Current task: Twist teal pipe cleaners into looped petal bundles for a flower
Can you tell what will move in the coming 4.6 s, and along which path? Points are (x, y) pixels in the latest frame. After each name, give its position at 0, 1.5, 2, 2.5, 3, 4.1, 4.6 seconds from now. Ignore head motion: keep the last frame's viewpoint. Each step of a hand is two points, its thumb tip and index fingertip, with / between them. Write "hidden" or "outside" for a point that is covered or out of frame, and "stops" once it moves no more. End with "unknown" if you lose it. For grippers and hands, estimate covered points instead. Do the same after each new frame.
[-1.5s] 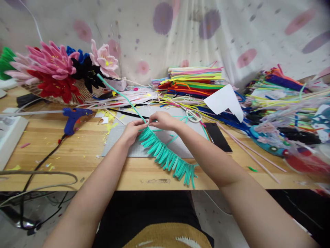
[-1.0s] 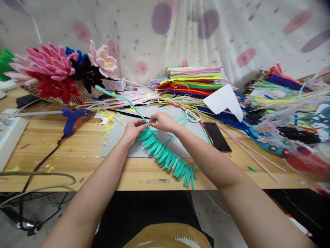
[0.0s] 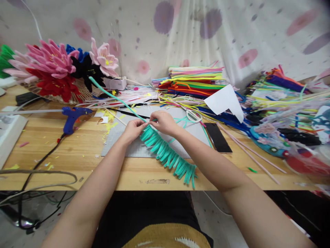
teal looped pipe cleaner bundle: (167, 154) (165, 154) (165, 154) (164, 153) (164, 155) (159, 118) (152, 107)
left hand: (152, 124)/(147, 128) (149, 123)/(145, 125) (148, 122)/(144, 125) (140, 119)/(139, 122) (144, 127)/(145, 126) (151, 127)/(150, 128) (147, 123)/(150, 121)
right hand: (150, 123)/(150, 123) (148, 126)/(147, 126) (146, 123)/(147, 123) (145, 124)/(146, 125) (147, 130)/(146, 128) (151, 108)/(148, 109) (151, 124)/(153, 118)

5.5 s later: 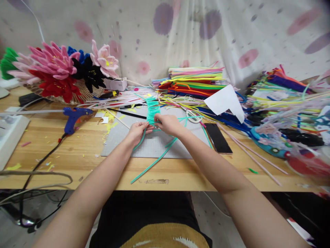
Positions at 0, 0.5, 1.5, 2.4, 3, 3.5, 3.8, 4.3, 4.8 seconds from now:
left hand: (150, 123)/(150, 125) (143, 119)/(143, 121) (142, 120)/(142, 122) (152, 126)/(149, 126) (144, 119)/(142, 122) (143, 120)/(141, 122) (142, 120)/(140, 122) (147, 125)/(146, 122) (146, 121)/(143, 126)
right hand: (156, 123)/(155, 121) (157, 123)/(156, 123) (155, 123)/(157, 122) (141, 122)/(142, 121) (151, 127)/(151, 128) (151, 129)/(152, 132) (150, 132)/(150, 129) (152, 128)/(153, 128) (151, 132)/(151, 133)

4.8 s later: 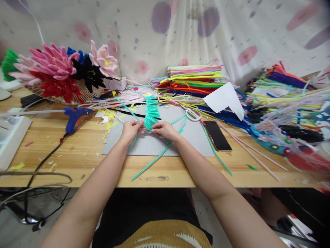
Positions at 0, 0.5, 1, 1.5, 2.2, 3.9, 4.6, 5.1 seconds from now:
teal looped pipe cleaner bundle: (152, 113) (152, 113) (154, 108) (154, 107) (153, 107) (154, 104) (153, 101) (150, 106)
right hand: (150, 131)/(151, 131) (152, 124)/(154, 125) (144, 124)/(144, 121) (144, 123)/(143, 121) (143, 123)/(143, 120) (146, 118)/(145, 115) (143, 114)/(144, 117) (151, 123)/(148, 119)

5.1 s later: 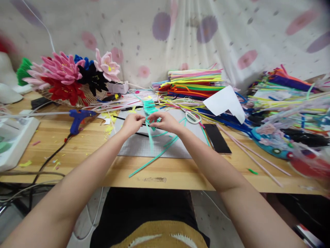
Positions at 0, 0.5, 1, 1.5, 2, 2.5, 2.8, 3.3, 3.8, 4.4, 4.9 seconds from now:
left hand: (146, 120)/(147, 122) (147, 126)/(146, 126) (144, 127)/(140, 120) (145, 125)/(142, 122) (146, 128)/(145, 123) (147, 123)/(144, 126) (146, 122)/(144, 127) (144, 122)/(142, 128) (145, 124)/(145, 127) (147, 123)/(145, 126) (145, 120)/(145, 116)
right hand: (150, 125)/(147, 121) (147, 127)/(147, 125) (146, 126)/(145, 126) (147, 126)/(146, 127) (147, 123)/(147, 125) (147, 123)/(146, 121) (146, 126)/(146, 119) (147, 128)/(142, 121) (147, 126)/(143, 116) (149, 126)/(148, 124) (148, 123)/(147, 121)

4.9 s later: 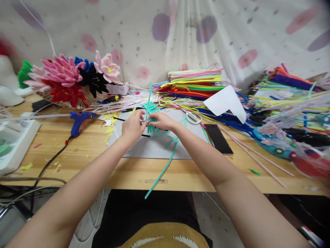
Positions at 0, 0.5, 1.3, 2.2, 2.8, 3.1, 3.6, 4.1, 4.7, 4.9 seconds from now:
right hand: (149, 124)/(148, 122) (149, 117)/(148, 115) (157, 119)/(154, 119) (152, 127)/(150, 130) (155, 125)/(154, 125) (157, 125)/(155, 124) (159, 127)/(157, 125) (155, 130)/(156, 131) (152, 130)/(154, 134) (152, 131)/(154, 133)

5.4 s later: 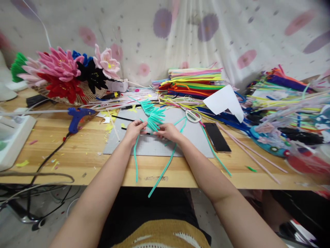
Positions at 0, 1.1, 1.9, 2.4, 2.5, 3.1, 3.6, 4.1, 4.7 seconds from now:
left hand: (149, 122)/(144, 124) (145, 131)/(138, 133) (146, 135)/(140, 136) (147, 131)/(139, 133) (147, 129)/(141, 132) (145, 125)/(142, 125) (145, 123)/(145, 123) (144, 128)/(146, 127) (146, 129)/(146, 130)
right hand: (154, 133)/(158, 135) (152, 134)/(158, 135) (143, 130)/(143, 129) (142, 135)/(142, 128) (143, 133)/(144, 127) (144, 130)/(147, 122) (146, 125)/(149, 118) (148, 127)/(149, 121) (149, 131)/(149, 122)

